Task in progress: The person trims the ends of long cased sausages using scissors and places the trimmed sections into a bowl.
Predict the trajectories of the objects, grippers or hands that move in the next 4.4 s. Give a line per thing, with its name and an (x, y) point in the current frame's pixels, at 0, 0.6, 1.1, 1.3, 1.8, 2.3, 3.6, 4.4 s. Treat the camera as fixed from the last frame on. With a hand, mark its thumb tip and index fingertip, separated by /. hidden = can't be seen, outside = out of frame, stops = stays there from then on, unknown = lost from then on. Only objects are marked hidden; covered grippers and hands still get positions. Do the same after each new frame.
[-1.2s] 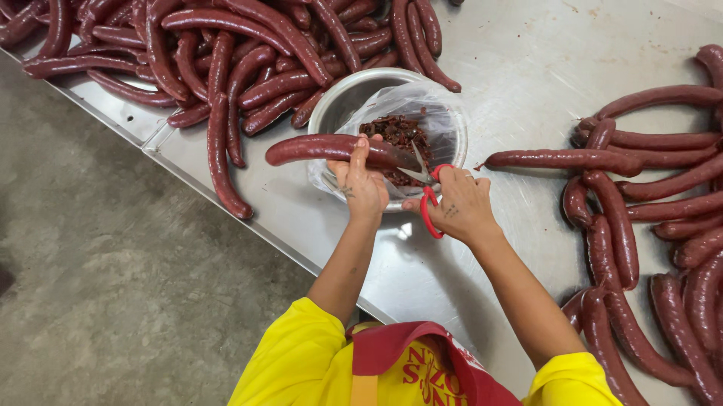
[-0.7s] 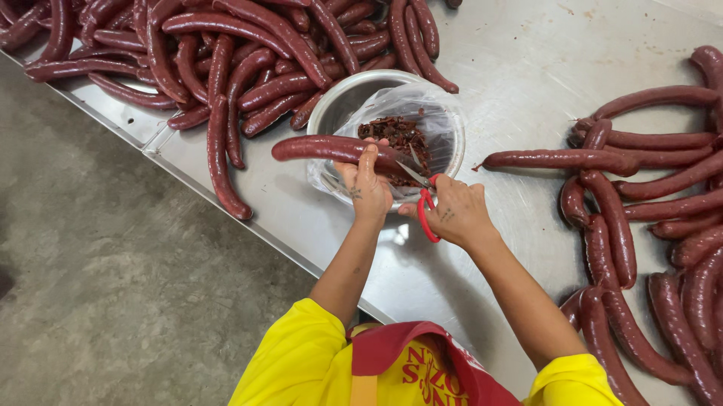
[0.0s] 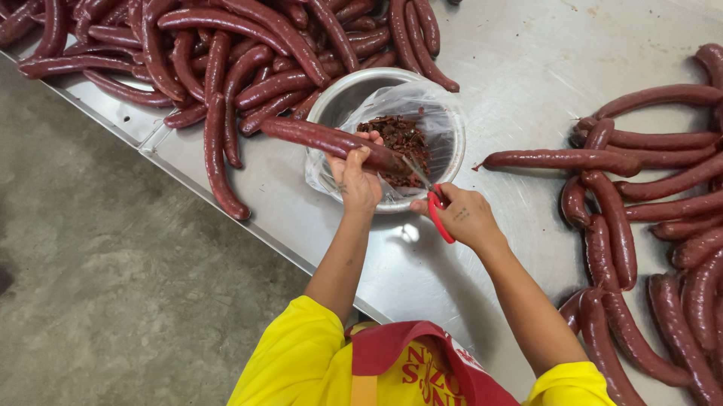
dark red sausage: (336, 142) (369, 145) (366, 144) (349, 138) (346, 140) (326, 142) (334, 153) (335, 148)
left hand: (365, 150)/(340, 133) (370, 158)/(373, 124) (374, 155)/(368, 128) (378, 149)/(358, 127) (390, 153)/(363, 131) (360, 147)/(330, 124) (359, 141)/(337, 141) (372, 149)/(350, 139)
right hand: (413, 207)/(438, 207) (409, 225)/(437, 200) (424, 209)/(448, 209) (419, 216)/(450, 213) (414, 204)/(449, 204) (420, 186)/(433, 205) (414, 199)/(444, 194) (414, 200)/(438, 202)

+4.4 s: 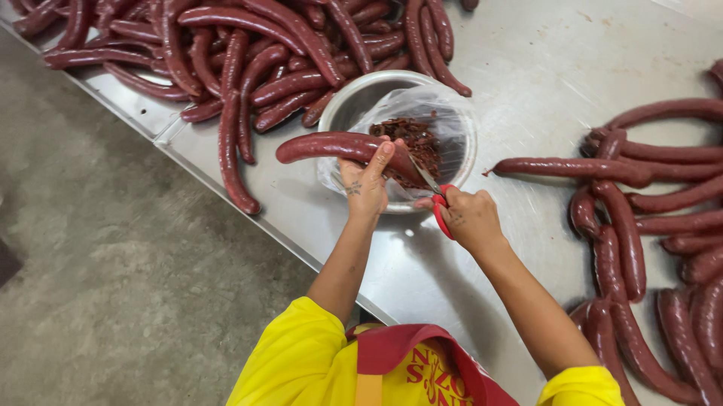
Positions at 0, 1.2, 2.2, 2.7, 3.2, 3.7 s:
red-handled scissors: (437, 194) (478, 217) (603, 298) (607, 298) (586, 275) (524, 224)
dark red sausage: hidden hidden hidden (536, 302) (501, 288) (425, 233)
curved dark red sausage: (626, 237) (626, 237) (626, 237) (626, 237) (626, 246) (503, 228)
left hand: (387, 149)/(365, 137) (379, 48)/(362, 34) (557, 358)/(561, 350) (571, 315)/(573, 293) (515, 293)/(513, 268) (445, 224)/(413, 208)
right hand: (425, 202)/(448, 206) (480, 214)/(457, 222) (614, 308)/(570, 294) (615, 311)/(571, 302) (594, 283)/(555, 276) (519, 236)/(495, 219)

